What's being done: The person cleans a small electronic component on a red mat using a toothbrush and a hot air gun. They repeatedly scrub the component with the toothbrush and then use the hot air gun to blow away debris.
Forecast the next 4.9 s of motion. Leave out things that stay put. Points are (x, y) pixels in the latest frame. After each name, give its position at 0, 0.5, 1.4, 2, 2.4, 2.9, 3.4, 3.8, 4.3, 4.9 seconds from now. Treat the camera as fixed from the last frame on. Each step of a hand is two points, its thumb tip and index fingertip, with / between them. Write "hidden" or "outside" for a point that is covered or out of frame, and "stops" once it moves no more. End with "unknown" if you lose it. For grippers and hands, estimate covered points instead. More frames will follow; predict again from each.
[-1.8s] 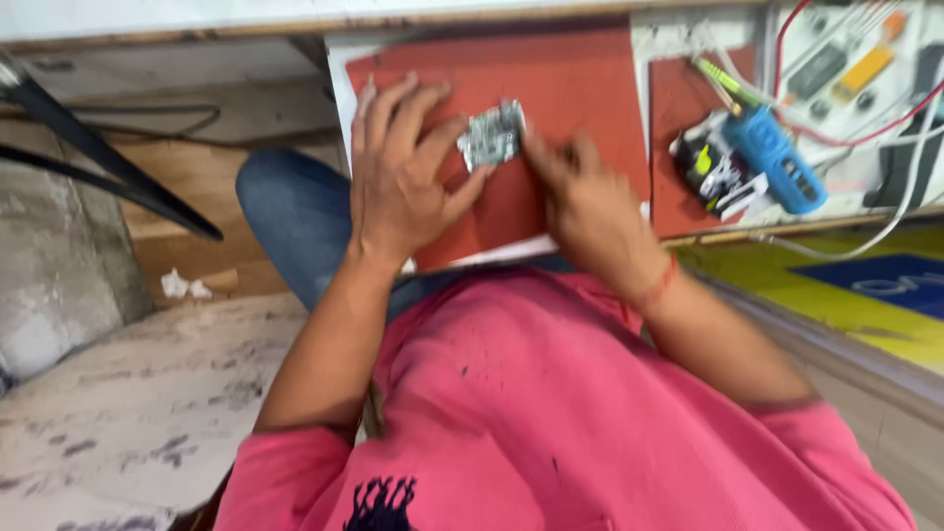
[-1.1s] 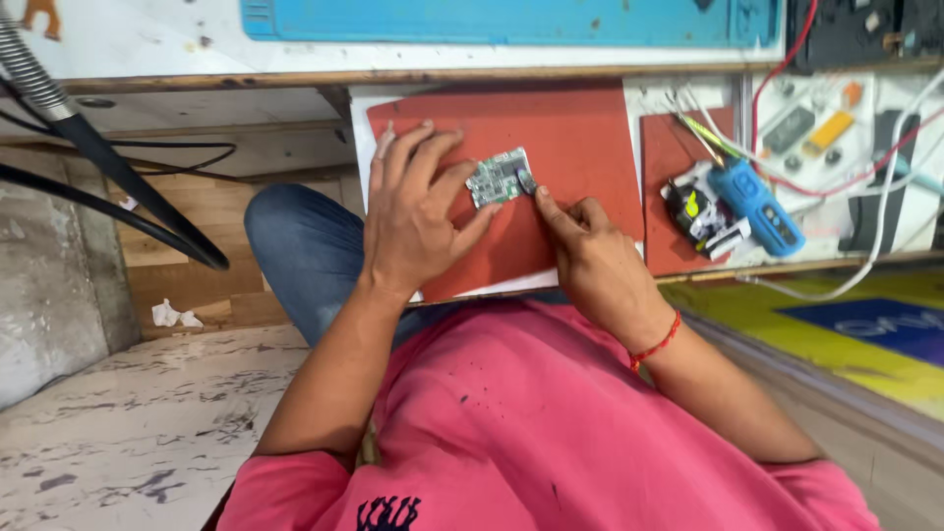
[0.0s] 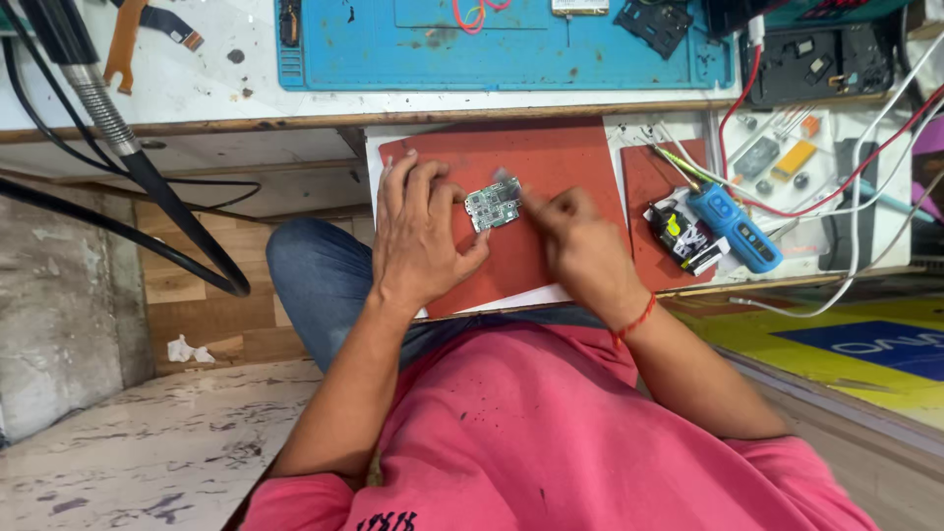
purple toothbrush: (515, 187) (514, 196) (488, 229) (518, 183) (491, 217) (505, 205) (496, 195) (490, 228) (496, 215) (511, 189)
right hand: (549, 233)/(520, 199) (549, 244)/(523, 210) (535, 253)/(498, 212) (557, 238)/(527, 197) (538, 255)/(495, 220) (549, 253)/(511, 211) (538, 249)/(505, 210) (530, 265)/(491, 222) (540, 256)/(500, 218) (550, 237)/(523, 195)

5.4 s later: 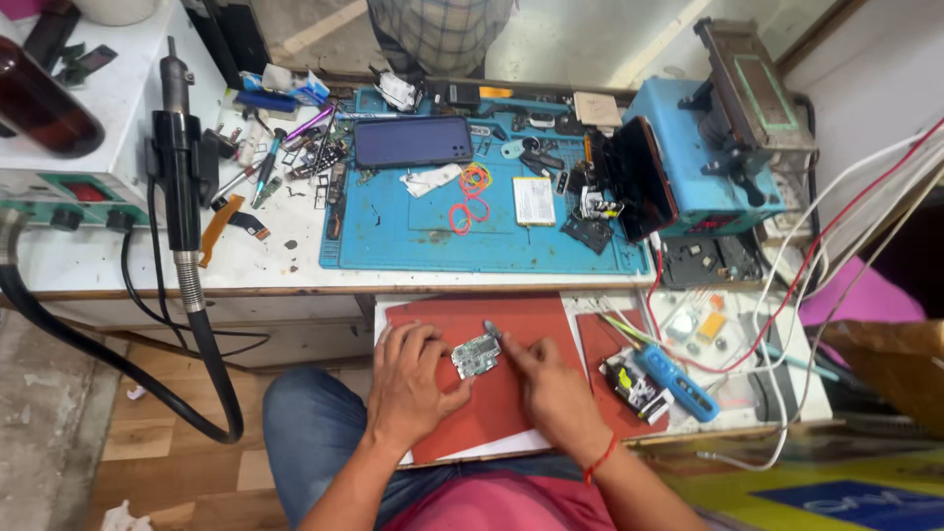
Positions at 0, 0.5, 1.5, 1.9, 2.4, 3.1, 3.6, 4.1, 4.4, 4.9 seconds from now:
purple toothbrush: (496, 333) (494, 340) (498, 352) (478, 371) (474, 355) (474, 364) (477, 365) (473, 363) (468, 364) (475, 357)
left hand: (469, 387)/(447, 354) (468, 391)/(446, 352) (468, 386)/(444, 357) (467, 384)/(442, 350) (465, 373)/(445, 342) stops
right hand: (528, 384)/(507, 349) (527, 383)/(505, 349) (530, 392)/(504, 356) (519, 409)/(486, 370) (514, 388)/(479, 356) (515, 391)/(476, 360) (510, 399)/(478, 359) (496, 399)/(470, 354) (500, 394)/(470, 358) (515, 388)/(479, 356)

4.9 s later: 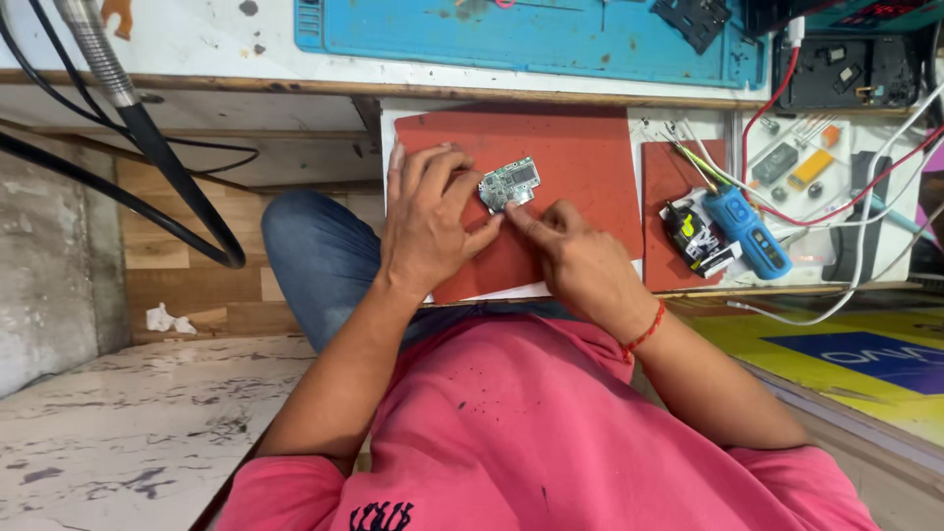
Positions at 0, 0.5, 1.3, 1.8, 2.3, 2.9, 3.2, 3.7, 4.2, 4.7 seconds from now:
purple toothbrush: (504, 201) (501, 208) (517, 207) (512, 216) (518, 205) (509, 172) (501, 197) (518, 196) (510, 187) (515, 182)
right hand: (550, 241)/(510, 200) (553, 252)/(513, 214) (555, 241)/(525, 199) (551, 228)/(520, 190) (554, 232)/(524, 190) (547, 228)/(512, 188) (554, 236)/(518, 196) (554, 228)/(520, 178) (552, 233)/(516, 188) (600, 205)/(544, 186)

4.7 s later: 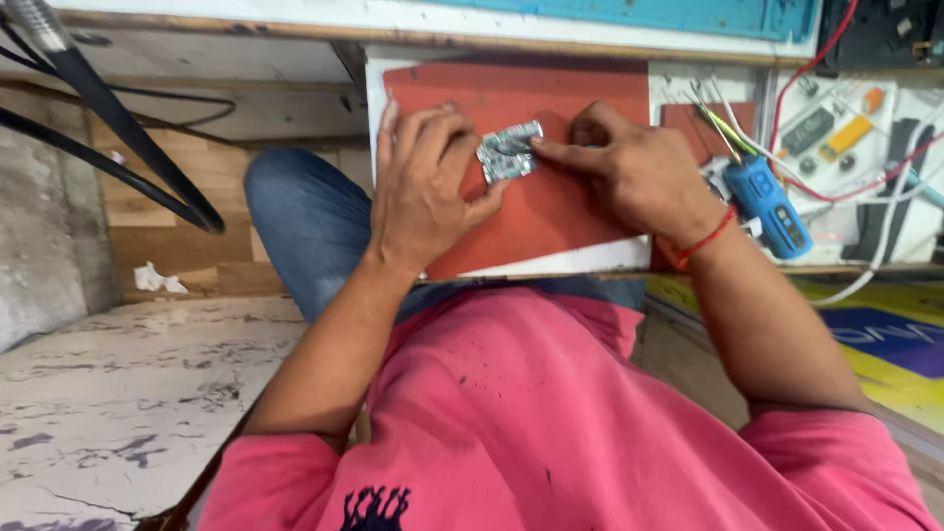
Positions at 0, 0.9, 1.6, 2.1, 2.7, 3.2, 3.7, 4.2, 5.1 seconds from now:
purple toothbrush: (524, 142) (547, 147) (528, 163) (524, 149) (525, 165) (539, 161) (521, 163) (531, 157) (519, 168)
right hand: (614, 169)/(555, 146) (614, 166)/(562, 148) (564, 194)/(535, 151) (565, 194)/(530, 143) (561, 204)/(523, 157) (568, 218)/(532, 166) (558, 206)/(528, 149) (554, 207)/(526, 155) (557, 215)/(522, 170)

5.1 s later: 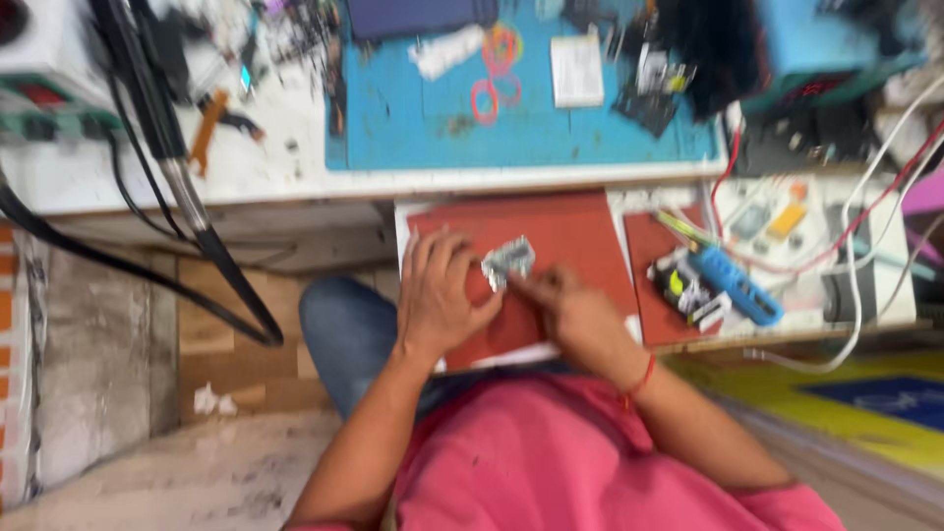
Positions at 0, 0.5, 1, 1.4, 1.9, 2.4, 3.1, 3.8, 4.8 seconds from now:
purple toothbrush: (509, 274) (507, 280) (506, 278) (509, 257) (509, 262) (505, 274) (511, 252) (501, 247) (558, 245)
left hand: (496, 297)/(473, 260) (495, 292)/(473, 259) (496, 290)/(470, 256) (494, 291)/(468, 258) (492, 288)/(466, 255) (489, 290)/(465, 252) (493, 283)/(472, 250) (500, 288)/(476, 235) (478, 263)/(472, 259)
right hand: (544, 310)/(511, 276) (542, 304)/(513, 270) (546, 302)/(514, 270) (541, 297)/(513, 265) (544, 292)/(512, 258) (545, 300)/(512, 266) (551, 288)/(521, 255) (537, 310)/(511, 274) (569, 269)/(561, 249)

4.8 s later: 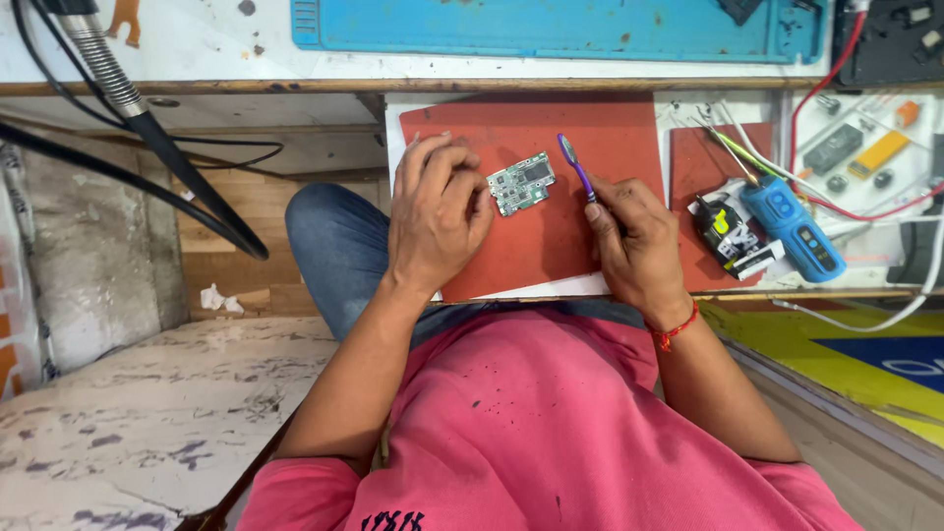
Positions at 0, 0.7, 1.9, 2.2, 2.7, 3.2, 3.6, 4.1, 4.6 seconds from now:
purple toothbrush: (583, 177) (569, 194) (570, 181) (574, 180) (530, 204) (530, 199) (544, 166) (547, 169) (539, 198)
left hand: (484, 193)/(477, 188) (523, 226)/(487, 170) (515, 224)/(483, 177) (514, 224)/(484, 180) (513, 221)/(485, 175) (506, 221)/(481, 175) stops
right hand: (592, 207)/(585, 182) (580, 217)/(573, 192) (581, 218)/(573, 179) (586, 219)/(577, 182) (568, 246)/(539, 201) (576, 237)/(540, 192) (579, 234)/(544, 193) (587, 242)/(550, 193) (582, 246)/(546, 197)

